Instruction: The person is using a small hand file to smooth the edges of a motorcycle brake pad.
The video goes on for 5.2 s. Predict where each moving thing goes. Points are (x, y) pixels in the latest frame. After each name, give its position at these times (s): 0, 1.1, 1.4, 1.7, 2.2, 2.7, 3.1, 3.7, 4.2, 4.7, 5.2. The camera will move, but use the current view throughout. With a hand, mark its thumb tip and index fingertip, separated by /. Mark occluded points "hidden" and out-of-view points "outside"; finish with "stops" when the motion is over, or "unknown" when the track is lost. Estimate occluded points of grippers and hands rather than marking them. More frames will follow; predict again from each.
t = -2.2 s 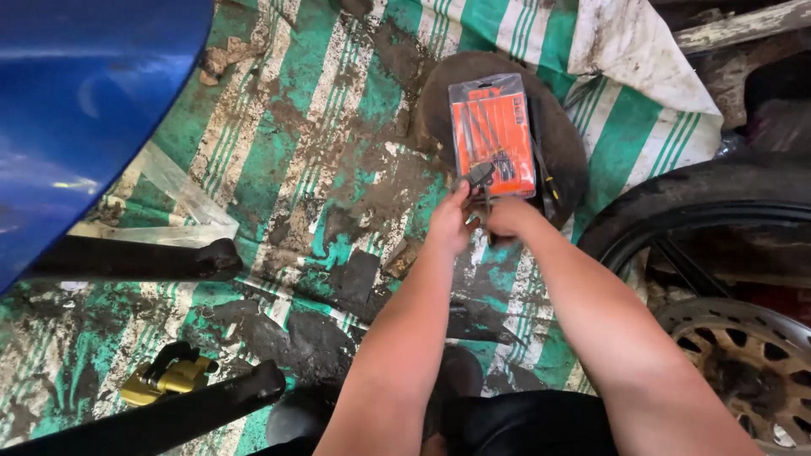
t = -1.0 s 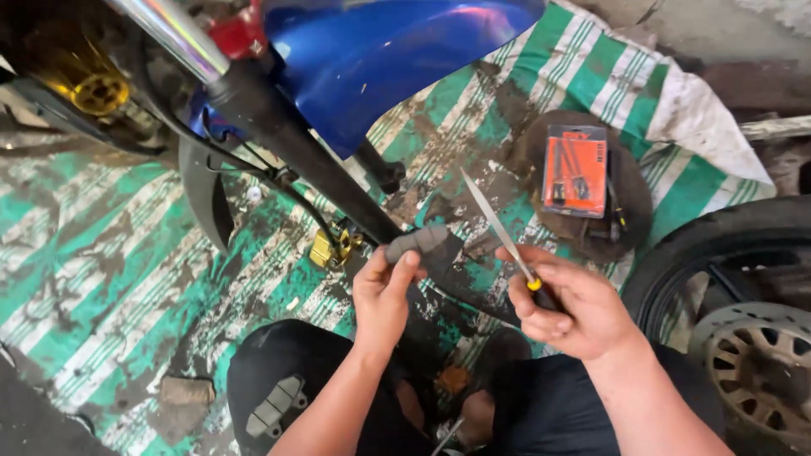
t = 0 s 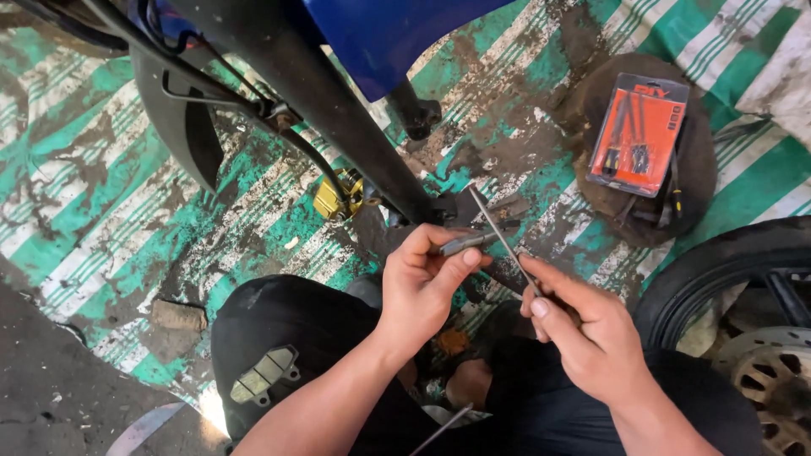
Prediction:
dark grey brake pad: (466, 243) (448, 232) (453, 234) (449, 236) (448, 234) (497, 269) (471, 299) hidden hidden hidden hidden
pointed hand file with black and yellow handle: (509, 251) (490, 258) (515, 254) (497, 258) (492, 253) (784, 215) (666, 173) (650, 169) (754, 202) (721, 270) (709, 262)
orange file set package: (639, 133) (639, 133) (639, 133) (639, 133) (639, 133) (639, 133) (639, 133) (637, 144) (691, 173) (662, 286) (634, 271)
left hand: (472, 258)/(464, 249) (457, 243)/(454, 234) (460, 246)/(455, 232) (461, 245)/(456, 230) (461, 245)/(456, 230) (478, 255)/(486, 258) (471, 279)/(469, 282) (493, 267)/(502, 261) (537, 209)/(550, 212) (567, 292)/(567, 279) (581, 301)/(570, 286)
right hand: (540, 311)/(522, 265) (523, 319)/(506, 275) (544, 318)/(539, 274) (528, 316)/(514, 274) (524, 312)/(506, 266) (747, 236)/(743, 248) (632, 184)/(648, 197) (622, 181)/(628, 188) (719, 247)/(705, 242) (684, 342)/(669, 326) (688, 320)/(668, 307)

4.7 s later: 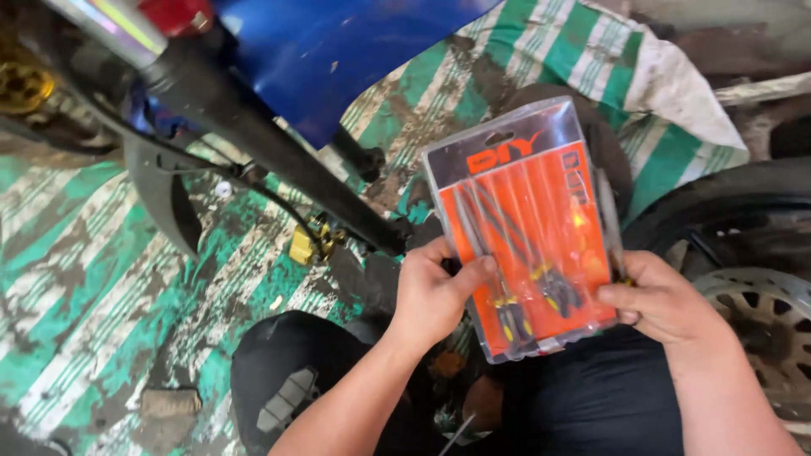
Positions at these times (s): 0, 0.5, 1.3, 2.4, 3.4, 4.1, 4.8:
pointed hand file with black and yellow handle: (613, 231) (606, 228) (592, 274) (545, 220) (540, 204) (538, 220) (532, 211)
orange file set package: (526, 231) (514, 229) (447, 166) (467, 189) (461, 179) (473, 194) (476, 192)
narrow hand file with black and yellow handle: hidden (487, 256) (435, 206) (456, 228) (446, 215) stops
left hand: (487, 267)/(486, 258) (495, 269)/(488, 261) (440, 203)/(451, 201) (467, 228)/(475, 226) (460, 223)/(471, 229) (458, 221)/(473, 223) (450, 218)/(465, 218)
right hand: (606, 296)/(593, 287) (606, 278)/(591, 273) (621, 295)/(608, 276) (585, 301)/(574, 252) (585, 266)/(597, 249) (585, 305)/(566, 247) (587, 281)/(575, 251)

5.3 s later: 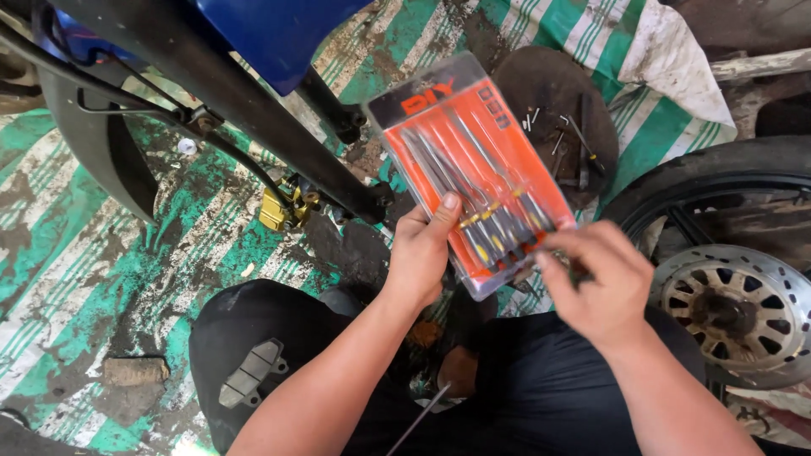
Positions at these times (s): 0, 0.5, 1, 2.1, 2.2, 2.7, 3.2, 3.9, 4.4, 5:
dark grey brake pad: hidden hidden hidden hidden hidden hidden hidden hidden (427, 252) (419, 204)
pointed hand file with black and yellow handle: (504, 177) (498, 161) (499, 170) (468, 139) (470, 140) (478, 143) (456, 149) hidden hidden hidden
orange file set package: (469, 174) (448, 143) (451, 156) (418, 138) (421, 139) (429, 143) (420, 158) (532, 105) (525, 88) (525, 88)
narrow hand file with black and yellow handle: (446, 198) (450, 202) (460, 213) (513, 268) (513, 268) (517, 273) (630, 186) (573, 117) (540, 132) (470, 164)
left hand: (452, 193)/(463, 207) (470, 208)/(474, 207) (480, 217)/(479, 221) (416, 172)/(431, 171) (419, 171)/(434, 175) (427, 174)/(441, 172) (411, 175)/(417, 181) (453, 229)/(460, 246) (414, 241)/(415, 214) (411, 198)/(406, 187)
right hand: (536, 250)/(542, 243) (506, 262)/(515, 255) (507, 267)/(518, 261) (585, 330)/(570, 326) (581, 328)/(575, 334) (584, 323)/(552, 342) (594, 219)/(583, 224) (554, 131)/(556, 130) (554, 116)/(561, 124) (441, 211)/(446, 193)

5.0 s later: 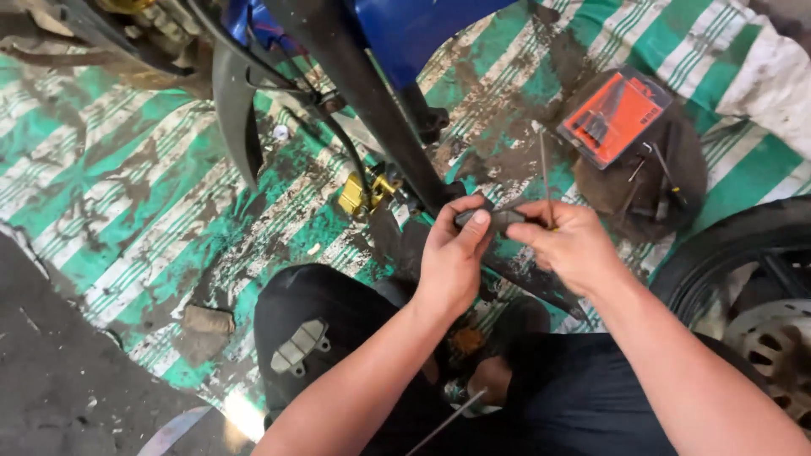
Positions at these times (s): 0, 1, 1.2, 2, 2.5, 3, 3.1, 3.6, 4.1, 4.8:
dark grey brake pad: (492, 219) (452, 208) (452, 211) stops
narrow hand file with black and yellow handle: (547, 190) (521, 194) (512, 209) (494, 227) (488, 220) (485, 219) (481, 208) (497, 214) (487, 220) (475, 208)
left hand: (487, 213)/(483, 202) (456, 216)/(438, 238) (452, 220)/(443, 223) (457, 215)/(438, 236) (460, 216)/(443, 233) (461, 219)/(444, 232) (461, 219)/(447, 236) (455, 218)/(446, 222) (458, 220)/(444, 230) (458, 215)/(444, 240)
right hand: (511, 230)/(518, 213) (531, 229)/(518, 224) (539, 251)/(517, 207) (516, 257)/(505, 228) (520, 257)/(498, 235) (512, 251)/(493, 234) (507, 241)/(487, 221) (523, 250)/(511, 223) (521, 262)/(503, 233) (504, 241)/(483, 220)

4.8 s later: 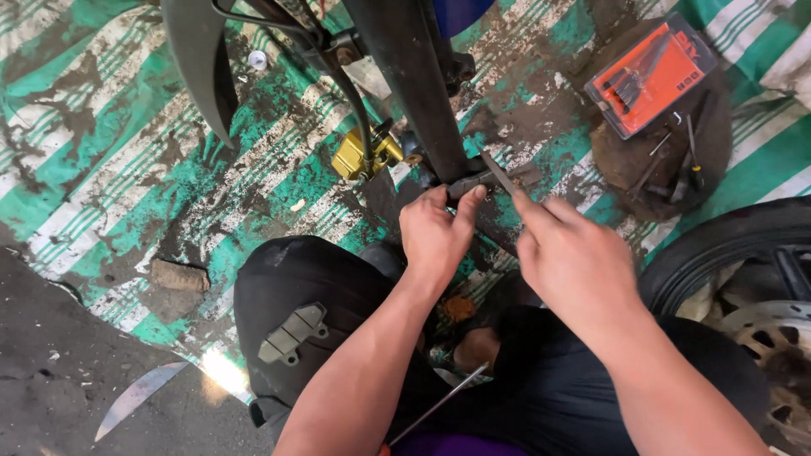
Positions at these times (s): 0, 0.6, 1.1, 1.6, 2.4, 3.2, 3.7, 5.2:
narrow hand file with black and yellow handle: (506, 182) (500, 178) (512, 198) (507, 189) (505, 180) (489, 161) (493, 165) (514, 194)
right hand: (538, 225)/(514, 197) (525, 219)/(505, 188) (548, 249)/(529, 214) (539, 236)/(518, 206) (536, 223)/(513, 198) (514, 201)/(494, 180) (519, 209)/(499, 182) (549, 245)/(524, 217)

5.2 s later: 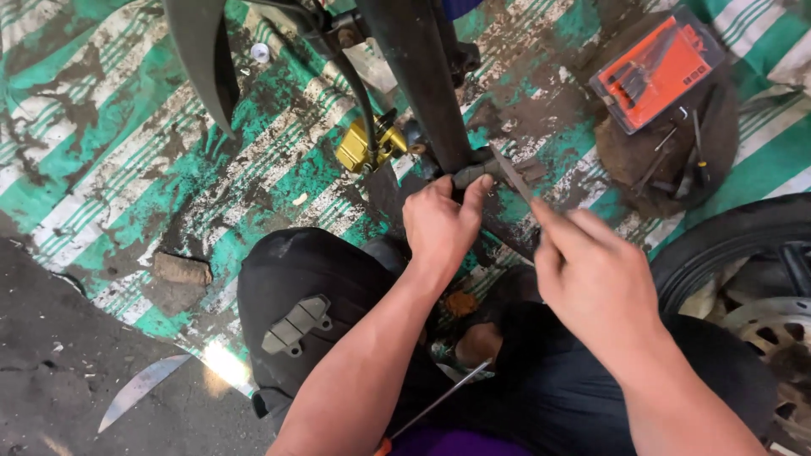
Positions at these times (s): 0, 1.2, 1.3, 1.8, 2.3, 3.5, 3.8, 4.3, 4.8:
narrow hand file with black and yellow handle: (518, 184) (501, 178) (487, 162) (487, 161) (498, 164) (494, 169) (511, 184) (505, 182) (495, 176)
right hand: (552, 235)/(528, 207) (531, 228)/(507, 197) (512, 202)/(491, 178) (513, 201)/(487, 178) (525, 203)/(499, 179) (523, 217)/(497, 191) (558, 234)/(527, 214) (547, 231)/(521, 211) (533, 228)/(510, 190)

